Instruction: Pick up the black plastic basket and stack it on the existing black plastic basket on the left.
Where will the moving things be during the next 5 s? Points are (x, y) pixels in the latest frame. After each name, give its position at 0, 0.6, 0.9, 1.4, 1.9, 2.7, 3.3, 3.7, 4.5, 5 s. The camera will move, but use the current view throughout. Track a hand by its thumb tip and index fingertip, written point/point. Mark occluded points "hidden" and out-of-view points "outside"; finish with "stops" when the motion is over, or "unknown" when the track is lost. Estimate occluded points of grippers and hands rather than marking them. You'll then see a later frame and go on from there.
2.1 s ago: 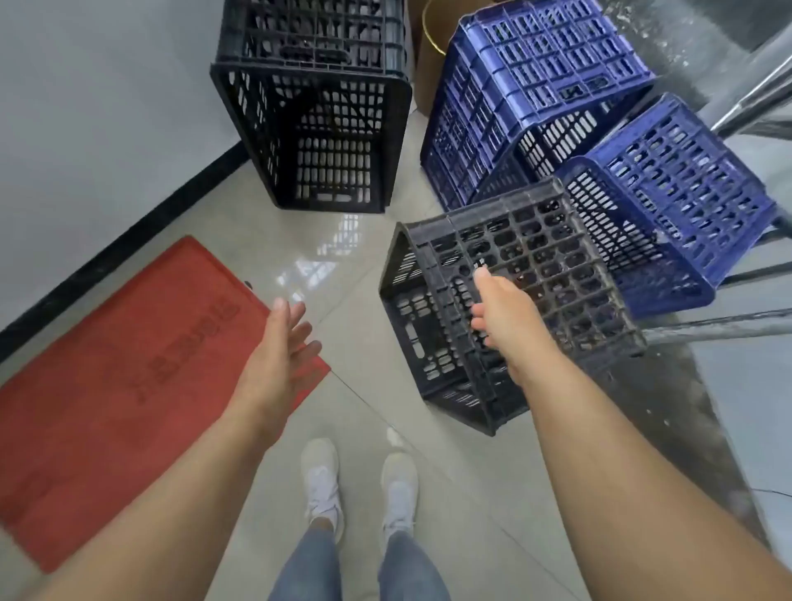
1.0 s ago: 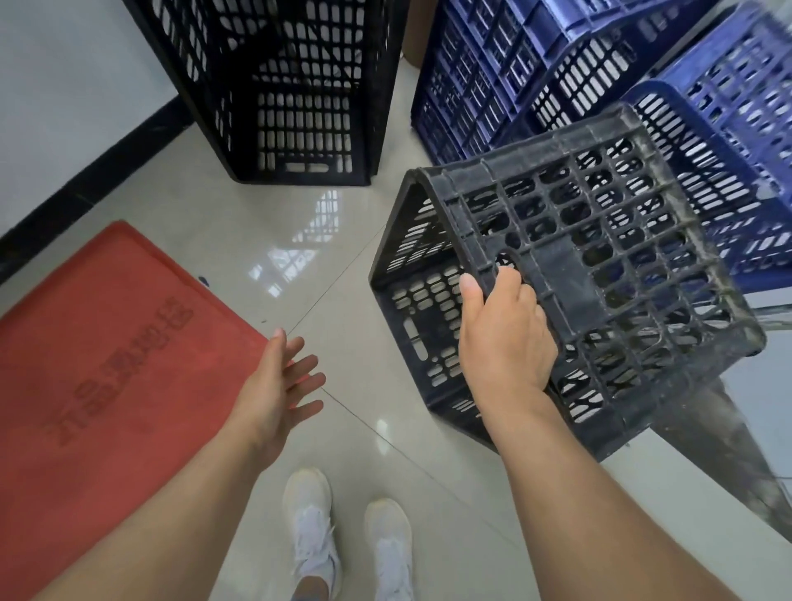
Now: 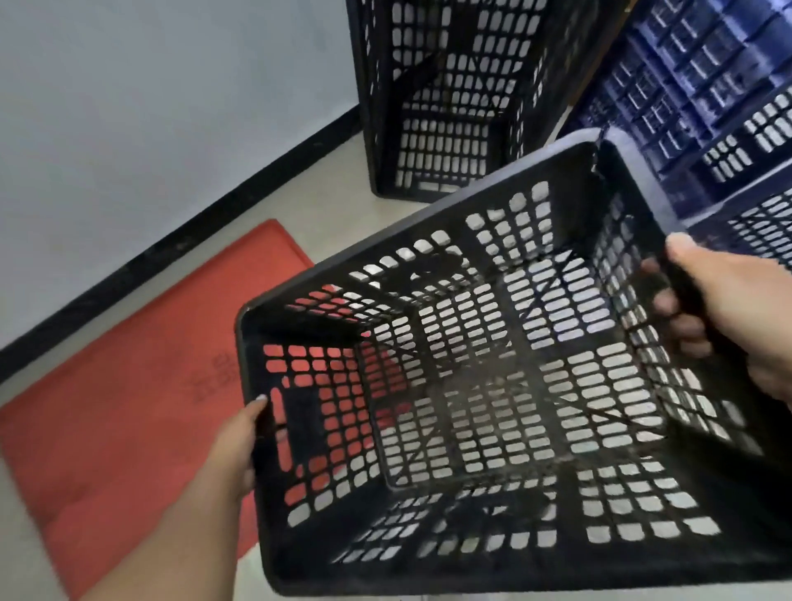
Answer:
black plastic basket: (507, 384) (378, 411) (216, 512) outside outside outside outside outside outside outside
left hand: (271, 396)/(285, 407) (12, 561)/(42, 559) outside outside unknown
right hand: (668, 226)/(638, 264) (513, 221)/(501, 269) (244, 296)/(272, 323) outside outside outside outside outside outside outside

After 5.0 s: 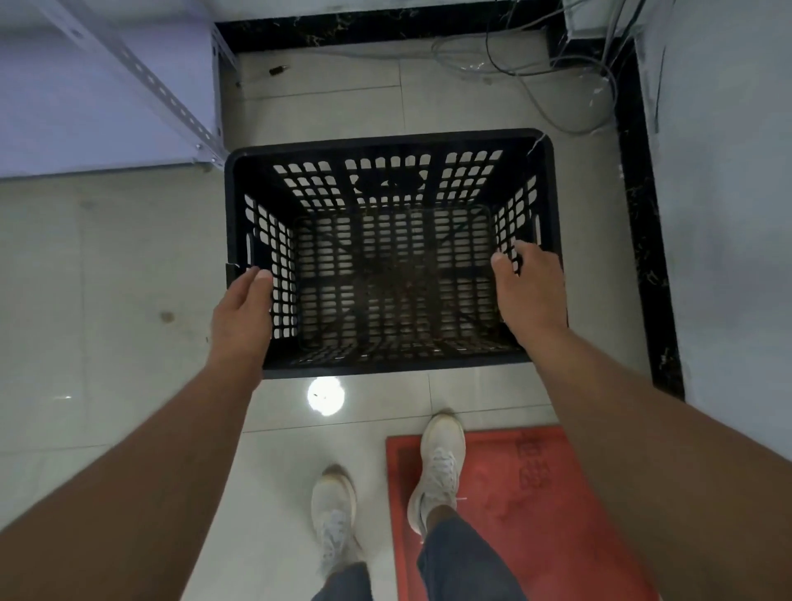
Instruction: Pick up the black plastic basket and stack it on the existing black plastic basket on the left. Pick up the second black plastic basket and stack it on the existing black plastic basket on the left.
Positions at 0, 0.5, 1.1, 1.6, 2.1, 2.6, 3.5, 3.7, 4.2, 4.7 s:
left hand: (263, 269)/(257, 266) (262, 329)/(269, 315) (356, 507)/(355, 457) outside outside unknown
right hand: (493, 245)/(504, 247) (485, 346)/(502, 335) outside/(568, 567) outside outside unknown

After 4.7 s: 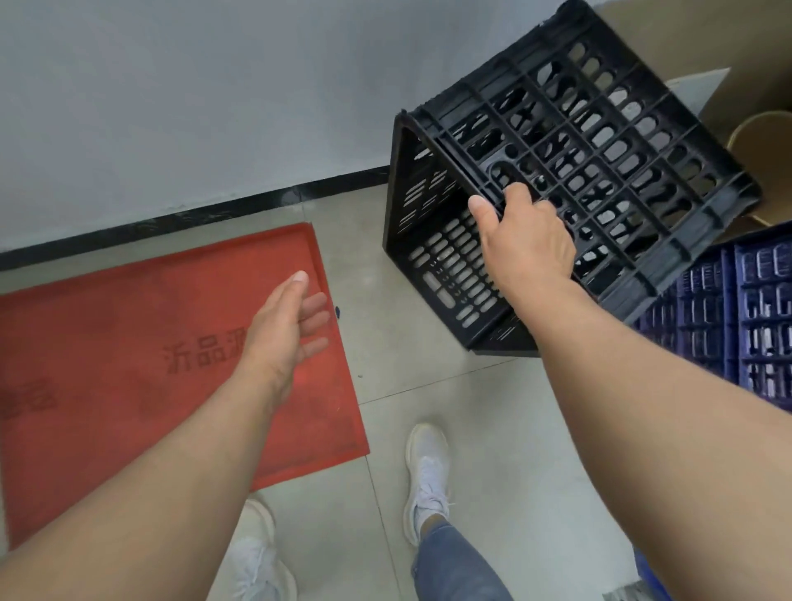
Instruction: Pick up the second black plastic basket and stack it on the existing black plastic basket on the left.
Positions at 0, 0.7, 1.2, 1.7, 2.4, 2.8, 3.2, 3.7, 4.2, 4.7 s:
black plastic basket: (557, 192) (506, 255) (478, 265) (341, 324) (191, 364) (201, 363) (205, 365) (198, 366) (102, 403) outside
left hand: (300, 274)/(302, 269) (169, 328)/(188, 317) (144, 341)/(164, 332) (48, 375)/(82, 392) outside outside outside outside outside unknown
right hand: (478, 195)/(506, 205) (348, 275)/(393, 278) (340, 243)/(390, 254) (314, 240)/(301, 289) (240, 318)/(226, 332) (244, 324)/(231, 336) (250, 328)/(239, 336) (243, 325)/(231, 333) (59, 291)/(68, 308) outside

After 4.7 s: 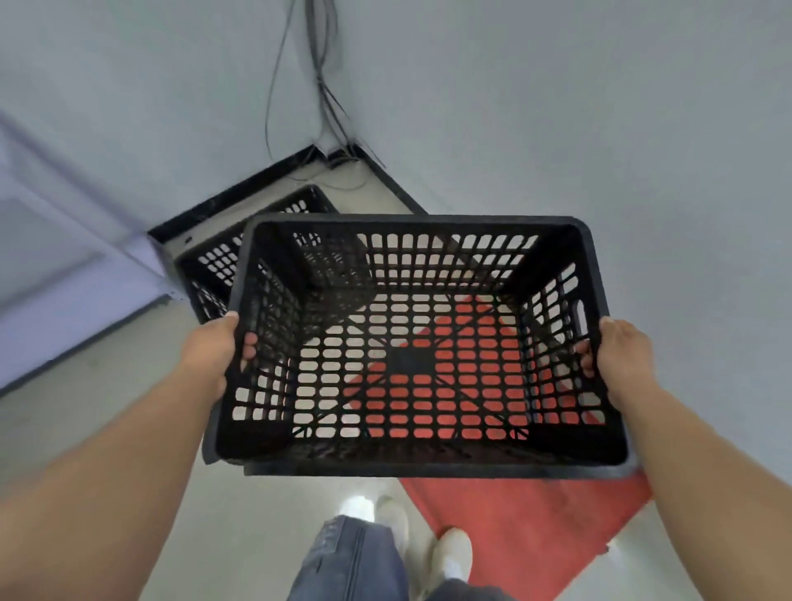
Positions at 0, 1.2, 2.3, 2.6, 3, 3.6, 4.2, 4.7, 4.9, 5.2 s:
black plastic basket: (415, 351) (249, 242) (268, 249) (265, 245) (268, 247) (265, 249) stops
left hand: (233, 313)/(249, 323) (52, 243)/(71, 245) (118, 236)/(136, 241) (114, 238)/(131, 241) (119, 240)/(136, 244) (121, 245)/(138, 251) (108, 239)/(120, 240) (111, 242)/(126, 244) (109, 242)/(126, 246) (111, 243)/(118, 252)
right hand: (607, 322)/(583, 333) (305, 124)/(306, 142) (311, 142)/(311, 154) (309, 139)/(307, 151) (310, 141)/(310, 151) (307, 139)/(306, 151) (301, 140)/(298, 150) (303, 144)/(300, 153) (303, 143)/(304, 155) (303, 146)/(317, 159)

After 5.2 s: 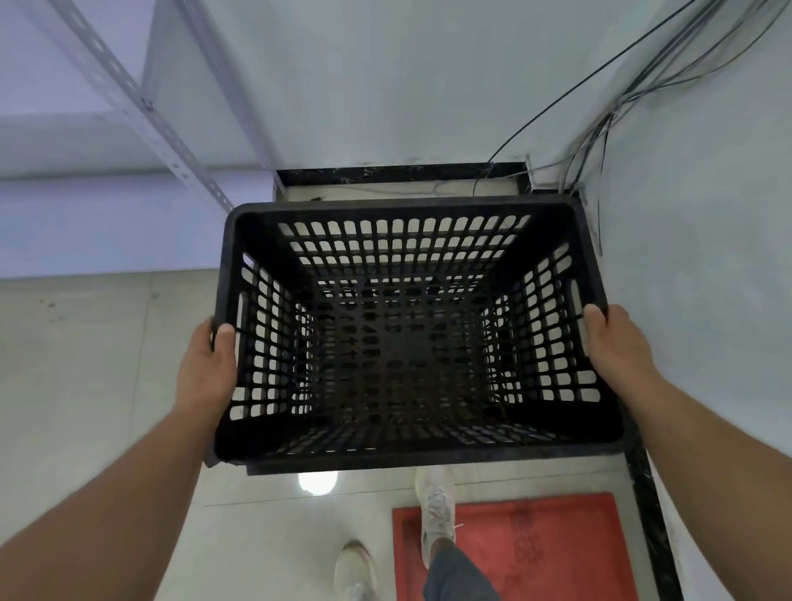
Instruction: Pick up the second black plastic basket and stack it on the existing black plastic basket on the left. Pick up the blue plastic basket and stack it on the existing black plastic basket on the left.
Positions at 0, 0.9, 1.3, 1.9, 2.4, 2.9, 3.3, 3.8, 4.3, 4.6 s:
left hand: (224, 323)/(229, 320) (212, 409)/(196, 383) (210, 578)/(209, 510) outside unknown
right hand: (593, 302)/(591, 319) (583, 392)/(610, 375) (581, 595)/(595, 568) outside unknown

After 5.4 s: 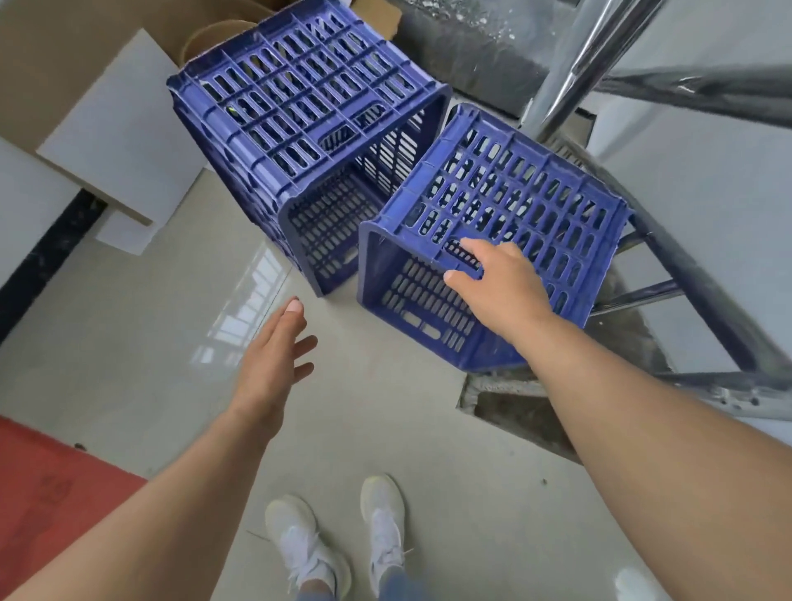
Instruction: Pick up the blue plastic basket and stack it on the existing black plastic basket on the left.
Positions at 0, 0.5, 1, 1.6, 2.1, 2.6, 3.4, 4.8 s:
blue plastic basket: (495, 235) (494, 233) (474, 257) (352, 361) (193, 455) outside outside outside
left hand: (293, 302)/(295, 295) (309, 322)/(312, 316) (224, 372)/(235, 363) outside/(22, 563) outside outside outside outside
right hand: (447, 265)/(463, 236) (435, 269)/(456, 251) (397, 295)/(422, 281) (198, 420)/(252, 397) outside outside outside outside

